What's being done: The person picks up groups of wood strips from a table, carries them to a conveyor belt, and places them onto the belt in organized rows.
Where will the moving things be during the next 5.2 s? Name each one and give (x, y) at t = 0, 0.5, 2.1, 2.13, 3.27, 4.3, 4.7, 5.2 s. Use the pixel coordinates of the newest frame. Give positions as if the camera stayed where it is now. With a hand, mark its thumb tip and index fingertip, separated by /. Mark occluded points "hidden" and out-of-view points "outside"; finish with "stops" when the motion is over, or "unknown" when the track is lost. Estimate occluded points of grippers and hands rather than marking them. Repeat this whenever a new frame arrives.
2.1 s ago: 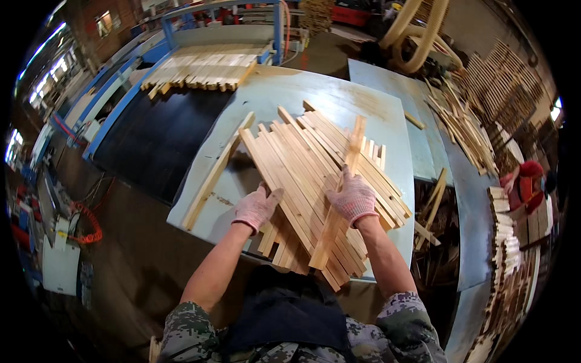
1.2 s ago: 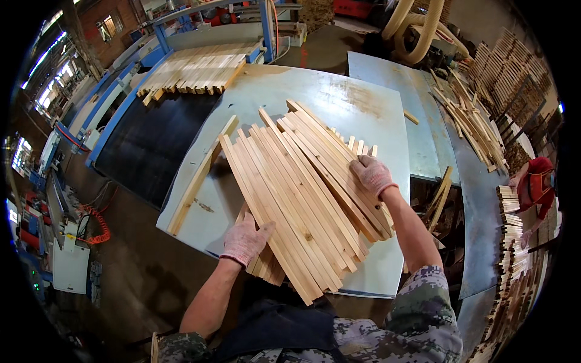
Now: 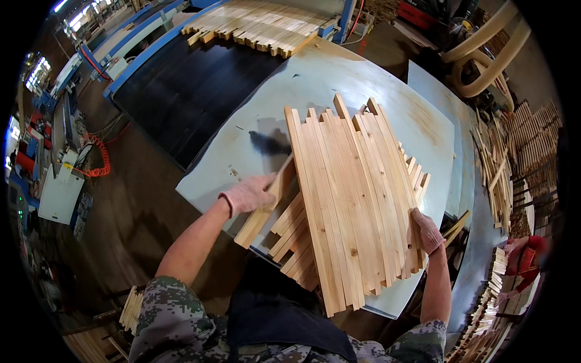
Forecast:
bundle of knotty wood strips: (354, 201) (353, 201) (303, 167) (305, 169) (390, 233) (383, 218) (375, 214) (375, 214)
layer of pale wood strips: (295, 240) (295, 240) (295, 240) (295, 240) (295, 240) (288, 175) (281, 161) (281, 161)
single wood strip: (401, 177) (402, 176) (358, 151) (360, 153) (432, 254) hidden hidden hidden
left hand: (276, 195)/(276, 185) (287, 194)/(288, 182) (265, 179)/(252, 149) (266, 180)/(253, 149) (371, 229)/(364, 196) (266, 155)/(248, 138) (266, 168)/(248, 141) (308, 212)/(291, 175)
right hand: (416, 208)/(405, 216) (416, 208)/(407, 215) (352, 181)/(354, 201) (351, 184)/(354, 200) (405, 280)/(404, 277) (418, 246)/(417, 248) (424, 218)/(441, 218) (340, 104)/(344, 100)

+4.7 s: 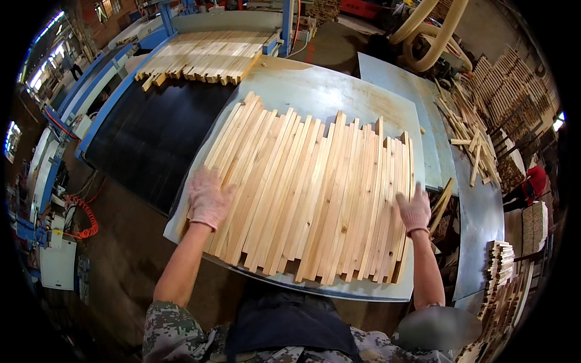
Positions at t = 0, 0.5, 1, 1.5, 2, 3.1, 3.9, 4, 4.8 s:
yellowish wood strip: hidden (285, 176) (279, 140) (284, 186) (164, 149) hidden hidden hidden hidden
left hand: (234, 188)/(213, 167) (281, 218)/(257, 189) (265, 212)/(260, 193) (267, 237)/(271, 222) (165, 169)/(164, 171) (202, 176)/(201, 172) (210, 174)/(208, 165) stops
right hand: (400, 194)/(419, 188) (290, 110)/(293, 105) (325, 61)/(315, 59) (417, 161)/(408, 152) (411, 212)/(416, 210) (412, 215)/(413, 215) (418, 206)/(422, 216) (424, 210)/(424, 212) (417, 204)/(410, 221)

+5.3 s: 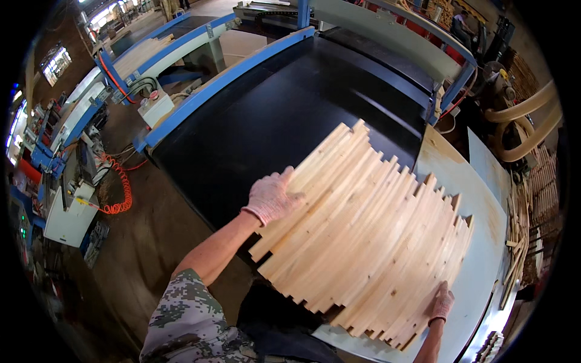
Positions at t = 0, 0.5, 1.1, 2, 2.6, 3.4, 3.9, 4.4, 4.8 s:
bundle of knotty wood strips: (409, 263) (322, 194) (311, 191) hidden hidden hidden hidden hidden hidden
layer of pale wood strips: (322, 213) (228, 134) (260, 131) hidden hidden hidden hidden hidden hidden
left hand: (302, 197)/(288, 168) (223, 131)/(211, 112) (232, 108)/(232, 99) (293, 316)/(296, 310) (339, 359)/(336, 359) outside outside outside outside
right hand: (446, 281)/(439, 293) (368, 229)/(368, 241) (322, 213)/(339, 217) outside outside unknown

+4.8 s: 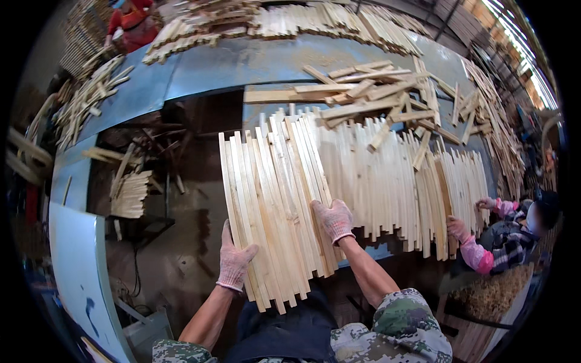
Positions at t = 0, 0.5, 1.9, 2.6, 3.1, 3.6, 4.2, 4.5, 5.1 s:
bundle of pale wood strips: (277, 209) (127, 276) (93, 336) (97, 340) (99, 341) (106, 353) stops
small bunch of wood strips: hidden hidden hidden (90, 326) (93, 325) (92, 312) (87, 309) stops
left hand: (256, 247)/(232, 220) (136, 317)/(114, 301) (105, 355)/(105, 359) (102, 349)/(98, 346) (104, 353)/(101, 351) (105, 353)/(101, 351) outside outside outside
right hand: (314, 203)/(332, 210) (150, 247)/(172, 244) (92, 334)/(84, 318) (93, 342)/(83, 328) (91, 341)/(83, 329) (87, 326)/(78, 314) (102, 345)/(99, 335) (97, 339)/(91, 330) (90, 345)/(81, 336)

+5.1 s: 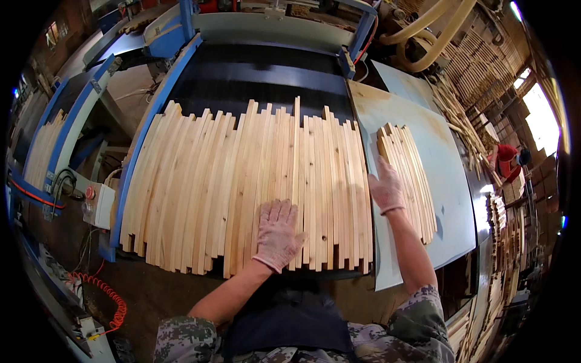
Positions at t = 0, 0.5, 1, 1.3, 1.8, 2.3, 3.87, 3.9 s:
long wood strip with rough end: (296, 172) (294, 173) (309, 125) (341, 204) (356, 291) (394, 337) (320, 339) (321, 339)
left hand: (306, 235)/(293, 207) (309, 235)/(287, 208) (305, 241)/(292, 208) (306, 298)/(315, 281) (303, 326)/(308, 316) (299, 317)/(298, 310) (325, 321)/(322, 324) (326, 322)/(322, 325)
right hand: (372, 174)/(380, 157) (296, 105)/(300, 100) (321, 55)/(331, 43) (340, 235)/(318, 207) (334, 318)/(341, 303) (379, 337)/(390, 334) (320, 350)/(330, 338) (320, 350)/(331, 338)

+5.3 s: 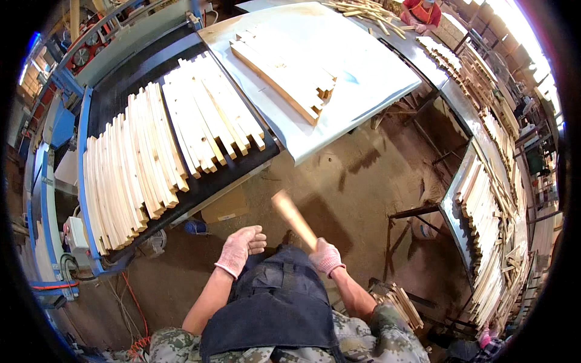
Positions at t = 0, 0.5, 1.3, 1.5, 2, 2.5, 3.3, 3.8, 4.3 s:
long wood strip with rough end: (313, 240) (333, 207) (350, 207) (315, 237) (290, 223) (271, 217) (225, 215) (194, 95) (248, 83)
left hand: (251, 229)/(259, 229) (258, 233)/(263, 233) (268, 231)/(272, 232) (269, 229)/(272, 228) (240, 197)/(252, 189) (232, 202)/(236, 191) (139, 206)/(147, 202) (173, 192)/(186, 168) (246, 152)/(243, 136)
right hand: (316, 251)/(320, 247) (329, 221)/(334, 215) (336, 219)/(343, 213) (309, 235)/(311, 229) (306, 239)/(304, 222) (292, 238)/(292, 224) (267, 229)/(263, 206) (214, 70)/(223, 35) (240, 81)/(243, 84)

